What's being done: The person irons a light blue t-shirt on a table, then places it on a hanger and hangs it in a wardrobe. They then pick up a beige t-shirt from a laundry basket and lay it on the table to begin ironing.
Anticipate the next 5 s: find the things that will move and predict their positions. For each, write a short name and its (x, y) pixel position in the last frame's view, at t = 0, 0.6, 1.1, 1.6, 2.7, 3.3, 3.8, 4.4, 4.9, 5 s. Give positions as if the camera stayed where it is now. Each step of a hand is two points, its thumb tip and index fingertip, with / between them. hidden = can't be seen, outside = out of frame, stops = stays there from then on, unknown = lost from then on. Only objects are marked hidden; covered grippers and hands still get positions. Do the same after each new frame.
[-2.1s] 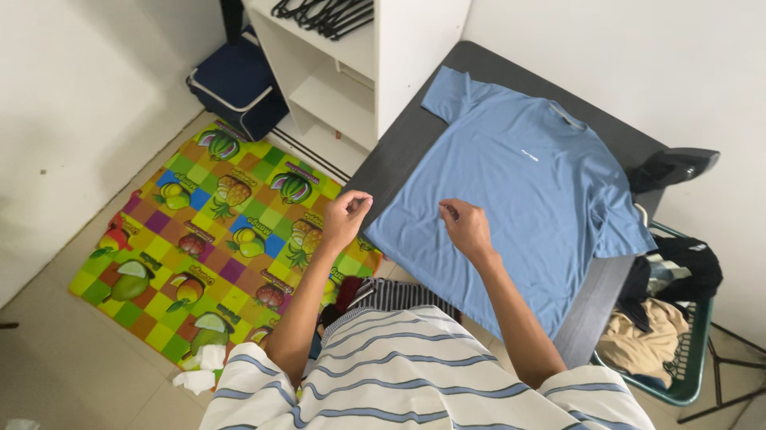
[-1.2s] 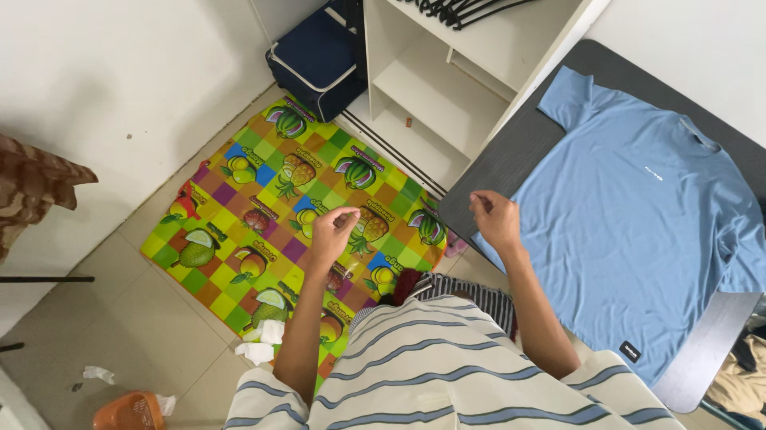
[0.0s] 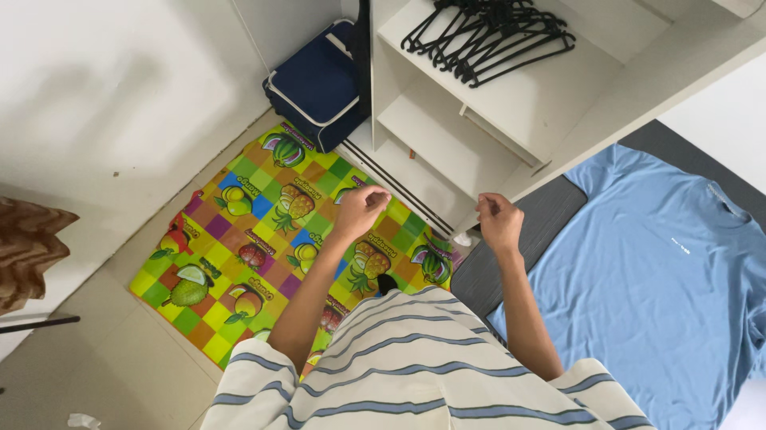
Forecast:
black plastic hanger: (515, 50) (515, 50) (515, 50) (515, 50) (518, 61) (504, 67) (447, 96) (443, 149) (490, 241) (500, 260)
left hand: (388, 198)/(387, 195) (403, 157)/(403, 157) (442, 124)/(445, 119) (462, 107)/(470, 90) (479, 104)/(472, 107) (472, 98)/(471, 103) (415, 111)/(408, 119) (410, 146)/(398, 151) (452, 218)/(438, 218) (462, 232)/(452, 230)
right hand: (482, 198)/(481, 196) (479, 182)/(479, 181) (467, 138)/(472, 134) (465, 119)/(483, 104) (486, 108)/(485, 108) (460, 127)/(459, 125) (478, 153)/(485, 158) (482, 208)/(485, 210) (516, 299)/(518, 300) (523, 317)/(526, 318)

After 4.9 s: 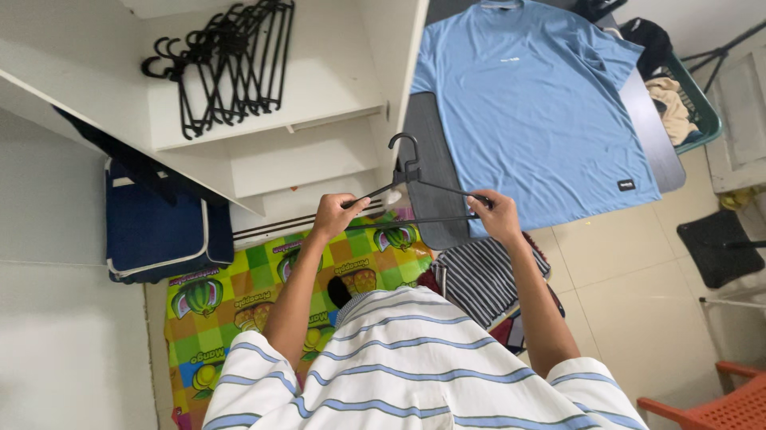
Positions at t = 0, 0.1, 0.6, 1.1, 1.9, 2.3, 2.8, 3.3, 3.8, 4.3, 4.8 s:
black plastic hanger: (410, 193) (426, 197) (487, 207) (494, 186) (525, 119) (545, 104) (590, 97) (646, 88) (651, 89) (619, 59) (588, 18)
left hand: (368, 201)/(359, 210) (385, 203)/(378, 208) (456, 211)/(443, 214) (469, 186)/(454, 193) (510, 110)/(495, 120) (533, 93)/(518, 98) (593, 87)/(576, 95) (665, 87)/(644, 95) (665, 81)/(643, 89) (631, 45)/(612, 55) outside/(573, 10)
right hand: (470, 198)/(472, 197) (488, 204)/(490, 201) (554, 218)/(556, 213) (567, 192)/(568, 186) (604, 111)/(599, 104) (626, 95)/(622, 88) (682, 81)/(677, 75) (739, 70)/(739, 58) (705, 66)/(698, 57) (662, 28)/(655, 27) outside

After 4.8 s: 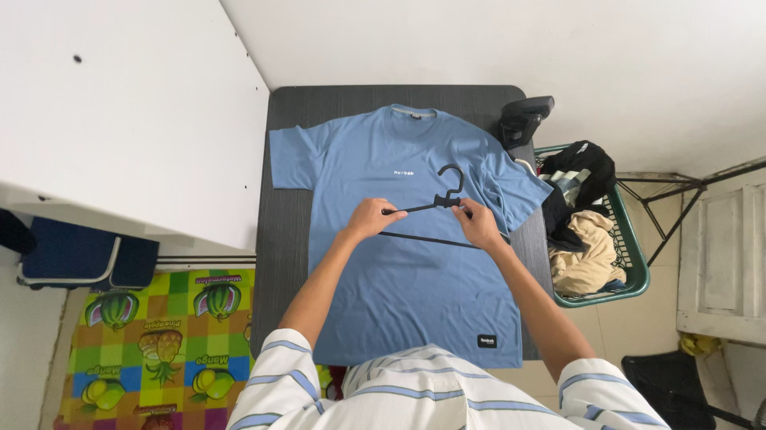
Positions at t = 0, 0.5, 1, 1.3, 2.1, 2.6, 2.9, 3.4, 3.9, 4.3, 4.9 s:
black plastic hanger: (443, 215) (480, 133) (480, 131) (476, 137) (466, 159) (474, 178) (482, 190) (507, 224) (524, 215) (522, 214) (493, 214)
left hand: (405, 215)/(396, 215) (406, 138)/(400, 132) (415, 128)/(415, 115) (414, 126)/(416, 123) (422, 149)/(422, 146) (429, 178)/(428, 173) (465, 190)/(463, 181) (500, 228)/(494, 219) (520, 222)/(514, 215) (515, 218)/(504, 211) (482, 226)/(474, 220)
right hand: (454, 209)/(458, 206) (487, 128)/(493, 129) (492, 126)/(496, 132) (488, 131)/(493, 138) (468, 152)/(472, 156) (473, 173)/(477, 174) (470, 193)/(471, 195) (529, 220)/(516, 214) (534, 255)/(517, 231) (537, 219)/(534, 210) (574, 198)/(580, 193)

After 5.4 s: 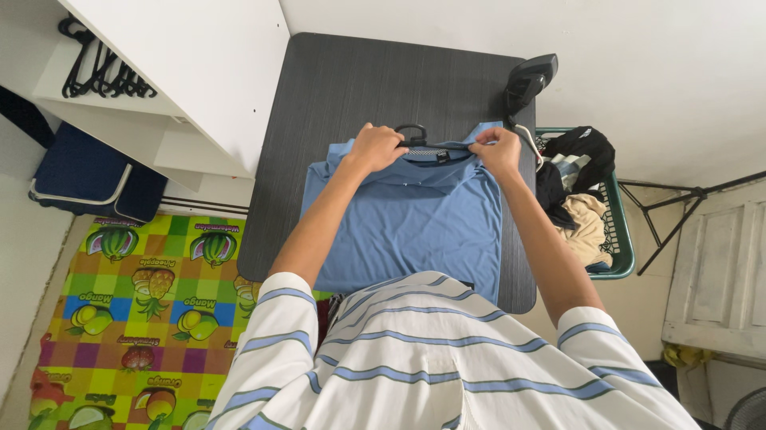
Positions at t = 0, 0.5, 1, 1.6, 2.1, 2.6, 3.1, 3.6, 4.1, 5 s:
black plastic hanger: (416, 146) (408, 151) (390, 144) (377, 140) (412, 132) (405, 160) (402, 233) (373, 292) (306, 351) (55, 427)
left hand: (405, 151)/(396, 150) (386, 157)/(384, 158) (383, 149)/(379, 146) (364, 143)/(363, 144) (350, 137)/(351, 136) (344, 174)/(343, 165) (331, 261)/(327, 254) (303, 346)/(298, 339) (247, 426)/(244, 413) outside
right hand: (473, 147)/(479, 141) (459, 140)/(463, 138) (451, 142)/(454, 136) (416, 158)/(422, 153) (448, 154)/(453, 149) (455, 177)/(450, 166) (450, 242)/(446, 230) (422, 290)/(415, 278) (361, 333)/(352, 321) (135, 387)/(129, 372)

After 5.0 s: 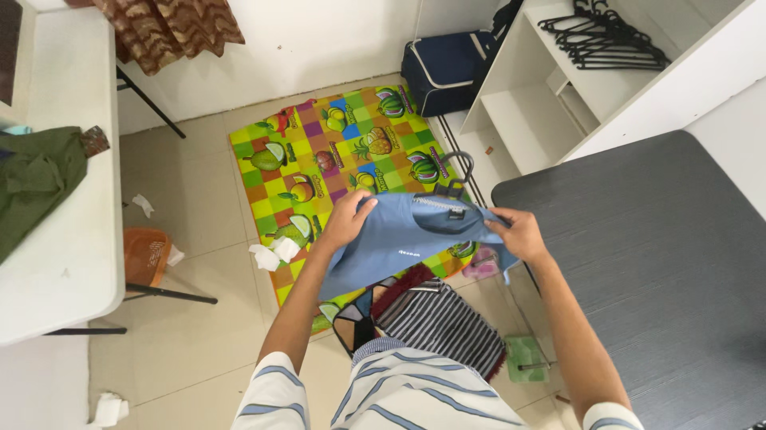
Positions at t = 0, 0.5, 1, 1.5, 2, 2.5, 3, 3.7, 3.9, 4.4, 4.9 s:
black plastic hanger: (446, 195) (431, 136) (430, 100) (457, 57) (475, 9) outside outside outside outside outside outside
left hand: (374, 203)/(369, 195) (353, 144)/(350, 141) (394, 111)/(387, 101) (427, 57)/(425, 51) (444, 10)/(443, 3) outside outside outside outside outside outside
right hand: (488, 224)/(488, 212) (455, 156)/(453, 150) (459, 116)/(459, 114) (492, 93)/(490, 90) (492, 34)/(493, 28) (465, 6)/(467, 2) (403, 0)/(403, 1) outside outside outside outside

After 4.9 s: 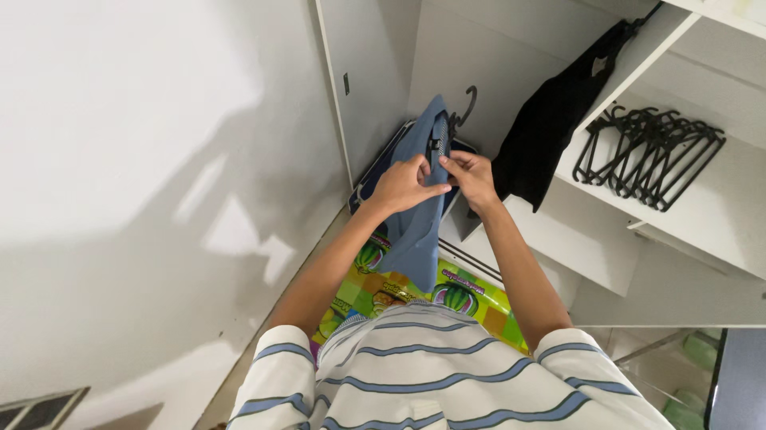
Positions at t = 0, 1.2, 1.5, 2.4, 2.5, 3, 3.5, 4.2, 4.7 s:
black plastic hanger: (451, 124) (498, 155) (512, 162) (558, 159) (561, 152) (571, 115) (566, 98) (545, 106) (554, 83)
left hand: (448, 192)/(423, 177) (454, 238)/(439, 222) (465, 244)/(453, 231) (512, 245)/(498, 231) (515, 239)/(501, 226) (521, 194)/(507, 184) (534, 164)/(520, 157) (535, 146)/(520, 144) (547, 121)/(531, 121)
right hand: (442, 159)/(438, 159) (461, 200)/(470, 180) (474, 206)/(481, 188) (519, 205)/(525, 187) (524, 200)/(528, 183) (530, 159)/(534, 147) (539, 135)/(544, 125) (538, 127)/(539, 118) (548, 104)/(547, 95)

